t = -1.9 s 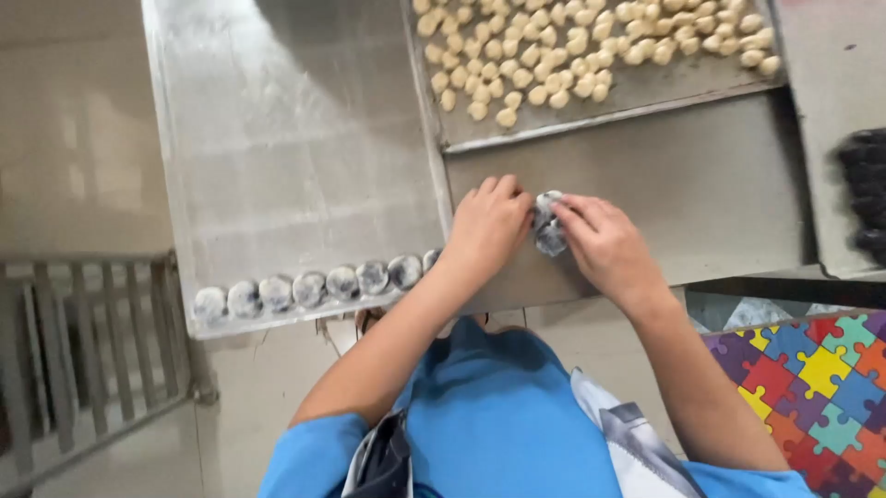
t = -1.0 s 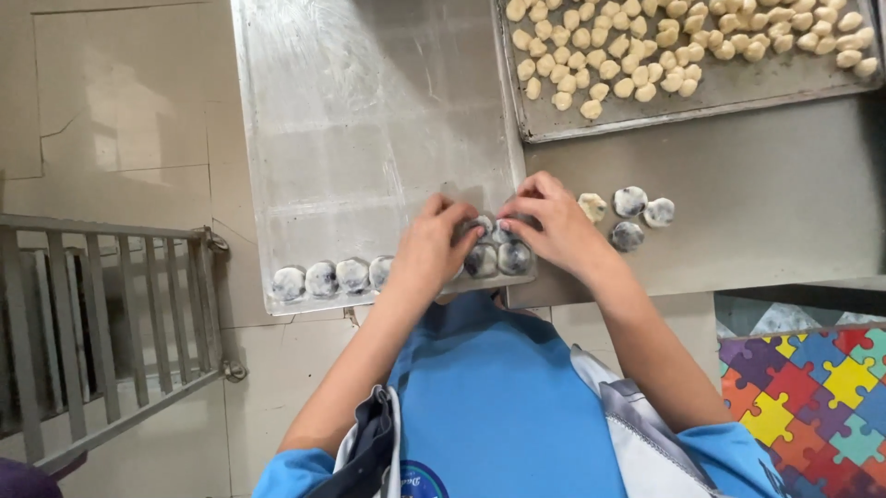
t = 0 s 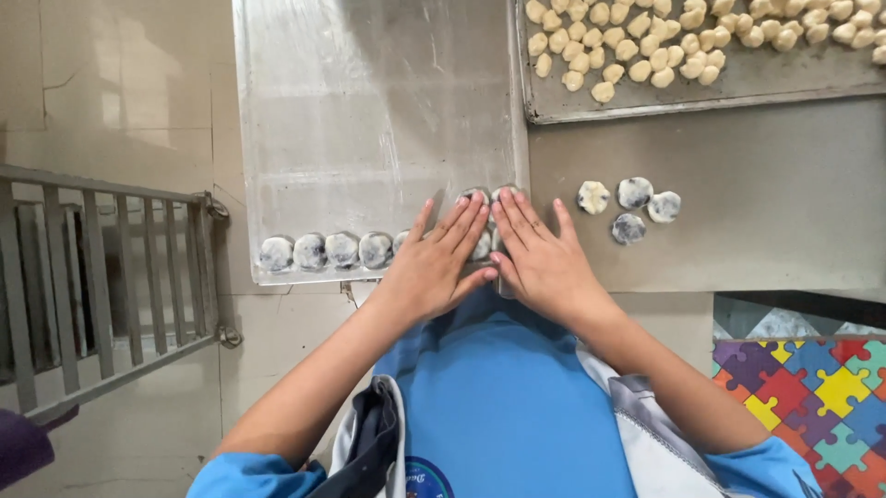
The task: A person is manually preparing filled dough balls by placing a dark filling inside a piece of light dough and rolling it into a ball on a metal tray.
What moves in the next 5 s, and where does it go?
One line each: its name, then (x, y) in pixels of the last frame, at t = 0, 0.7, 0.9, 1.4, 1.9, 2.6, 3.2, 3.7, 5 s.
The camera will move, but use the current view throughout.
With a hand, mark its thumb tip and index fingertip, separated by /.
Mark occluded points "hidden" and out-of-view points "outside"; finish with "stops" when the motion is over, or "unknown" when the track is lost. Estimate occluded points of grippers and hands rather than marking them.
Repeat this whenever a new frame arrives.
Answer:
filled dough disc: (594, 196) (601, 202) (596, 216) (381, 211) (392, 214) (405, 218) stops
filled dough disc: (635, 192) (634, 198) (637, 206) (426, 210) (431, 213) stops
filled dough disc: (627, 228) (627, 228) (627, 228) (627, 228) (627, 228) (627, 228) (635, 235) (321, 210) hidden
filled dough disc: (664, 206) (664, 206) (664, 206) (664, 206) (664, 206) (673, 216) (681, 226) (358, 217) (369, 219)
left hand: (498, 277)/(489, 210) (589, 200)/(593, 184) (584, 223)/(592, 207) (383, 221)/(387, 192) (398, 255)/(399, 198) (563, 240)/(566, 221) (640, 251)/(633, 234) (314, 220)/(305, 194) (320, 246)/(332, 192)
right hand: (494, 256)/(493, 207) (638, 209)/(641, 185) (646, 215)/(648, 204) (426, 218)/(426, 198) (414, 277)/(409, 213) (649, 202)/(643, 174) (691, 243)/(691, 225) (355, 219)/(346, 206) (365, 239)/(349, 193)

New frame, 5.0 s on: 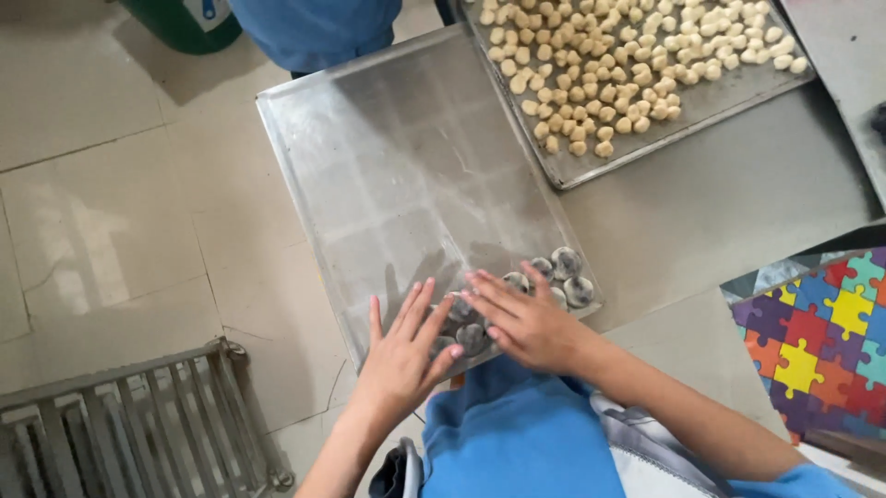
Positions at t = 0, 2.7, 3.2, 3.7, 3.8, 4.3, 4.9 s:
right hand: (491, 329)/(465, 295) (829, 384)/(806, 377) (836, 390)/(816, 384) (843, 392)/(824, 385) (851, 405)/(826, 392) (863, 326)/(835, 313) (666, 122)/(677, 109)

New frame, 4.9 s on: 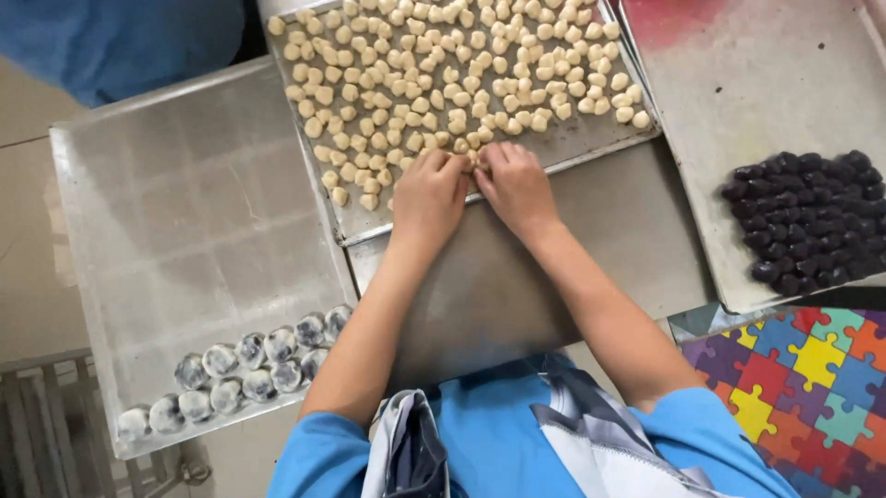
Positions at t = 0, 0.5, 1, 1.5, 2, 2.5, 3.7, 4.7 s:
light dough piece: (476, 160) (633, 215) (637, 237) (640, 257) stops
light dough piece: hidden hidden hidden hidden (572, 205) (549, 237) stops
light dough piece: hidden hidden hidden hidden hidden (646, 118) (629, 228) (629, 228)
left hand: (465, 179)/(466, 168) (499, 147)/(497, 145) (576, 239)/(601, 245) (640, 134)/(649, 124) (609, 183)/(610, 183) (610, 114)/(612, 108) (599, 97)/(599, 82) (674, 216)/(666, 178)
right hand: (478, 173)/(487, 161) (658, 203)/(644, 202) (642, 245)/(643, 249) (658, 121)/(666, 116) (660, 169)/(654, 171) (676, 117)/(673, 116) (700, 181)/(699, 176) (700, 193)/(695, 177)

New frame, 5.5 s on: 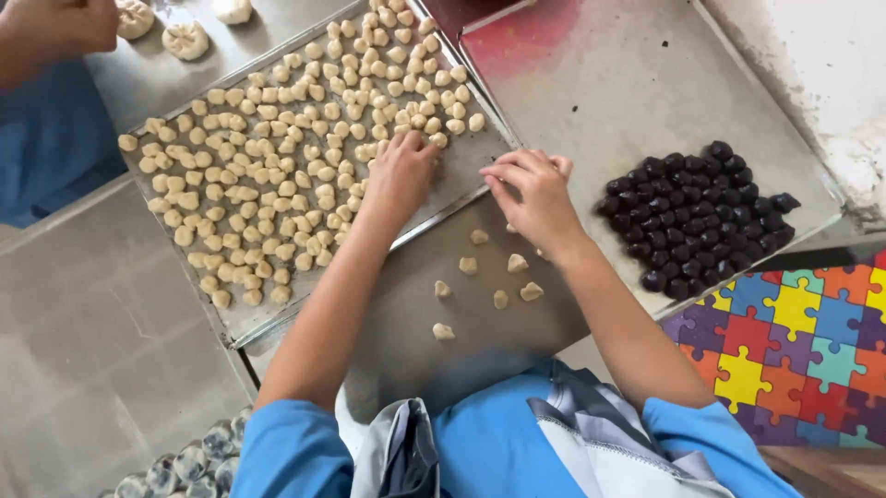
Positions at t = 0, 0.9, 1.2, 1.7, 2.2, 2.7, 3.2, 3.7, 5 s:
light dough piece: hidden (497, 245) (520, 225) stops
light dough piece: hidden hidden (489, 282) (515, 301) (562, 293) stops
light dough piece: hidden hidden hidden hidden hidden (442, 190) (498, 307) (520, 329) (518, 325)
left hand: (432, 167)/(433, 155) (421, 268)/(424, 260) (460, 298)/(461, 261) (511, 305)/(508, 290) (426, 193)/(409, 176) (435, 196)/(438, 192) (480, 320)/(469, 294) (478, 330)/(476, 318) (691, 299)/(696, 289)
right hand: (487, 180)/(485, 175) (500, 248)/(501, 244) (497, 286)/(497, 279) (519, 319)/(512, 296) (562, 300)/(573, 280) (600, 288)/(591, 277) (498, 313)/(492, 299) (527, 337)/(527, 323) (813, 277)/(818, 250)

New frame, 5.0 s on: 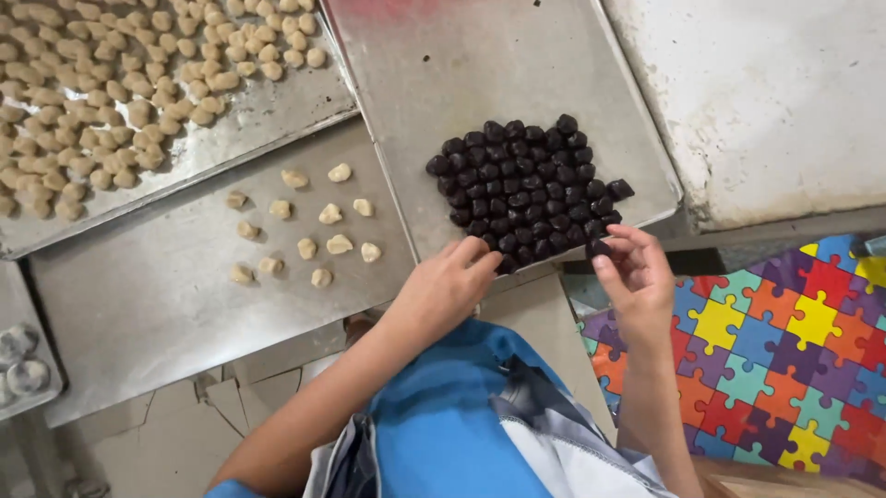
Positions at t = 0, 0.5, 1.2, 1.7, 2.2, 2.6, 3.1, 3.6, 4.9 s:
dark filling ball: hidden (456, 249) (337, 169) (343, 165) stops
dark filling ball: (601, 249) (609, 277) (370, 198) stops
dark filling ball: hidden hidden hidden hidden (493, 230) (394, 204) (327, 209) stops
dark filling ball: hidden hidden hidden hidden hidden hidden hidden (509, 260) (337, 242)
left hand: (486, 270)/(490, 259) (439, 257)/(442, 246) (316, 174)/(305, 160) (420, 203)/(425, 203) (457, 219)/(461, 211) (275, 180)/(261, 154) (274, 178)/(276, 175) (468, 249)/(474, 236) (302, 188)/(308, 182)
right hand: (595, 259)/(607, 233) (606, 288)/(610, 262) (354, 204)/(352, 188) (472, 237)/(479, 218) (475, 233)/(487, 217) (378, 209)/(369, 186) (373, 187)/(365, 173) (493, 269)/(503, 249) (516, 240)/(512, 227)

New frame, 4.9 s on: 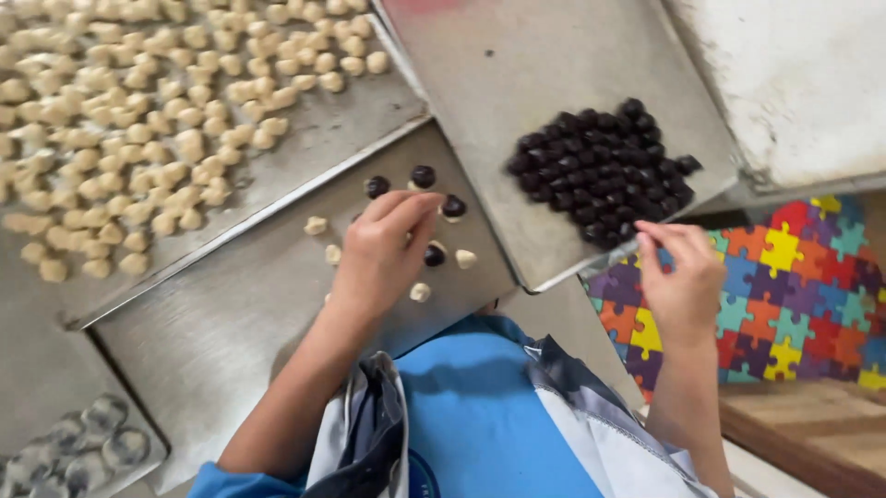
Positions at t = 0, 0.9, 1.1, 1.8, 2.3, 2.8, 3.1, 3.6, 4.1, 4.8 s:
dark filling ball: hidden (432, 214) (309, 223) stops
dark filling ball: hidden (559, 249) (398, 258) (356, 256) (330, 255) stops
dark filling ball: hidden hidden hidden hidden hidden (400, 232) (393, 270) (396, 267) stops
dark filling ball: hidden hidden hidden hidden (627, 233) (541, 262) (458, 261) stops
dark filling ball: hidden hidden hidden hidden hidden hidden hidden hidden (651, 217) (353, 299)
dark filling ball: hidden hidden hidden hidden hidden hidden hidden (642, 227) (728, 253) (407, 307)
left hand: (437, 214)/(445, 208) (446, 226)/(431, 206) (303, 232)/(292, 220) (365, 203)/(372, 191) (623, 224)/(629, 223) (410, 244)/(397, 225) (397, 278)/(386, 274) (519, 229)/(522, 214) (648, 218)/(646, 213) (359, 309)/(352, 303)
right hand: (636, 235)/(632, 223) (562, 271)/(568, 242) (397, 272)/(388, 264) (660, 232)/(655, 221) (628, 239)/(644, 229) (546, 279)/(549, 259) (457, 272)/(461, 268) (632, 235)/(648, 219) (724, 259)/(744, 243) (416, 316)/(411, 312)

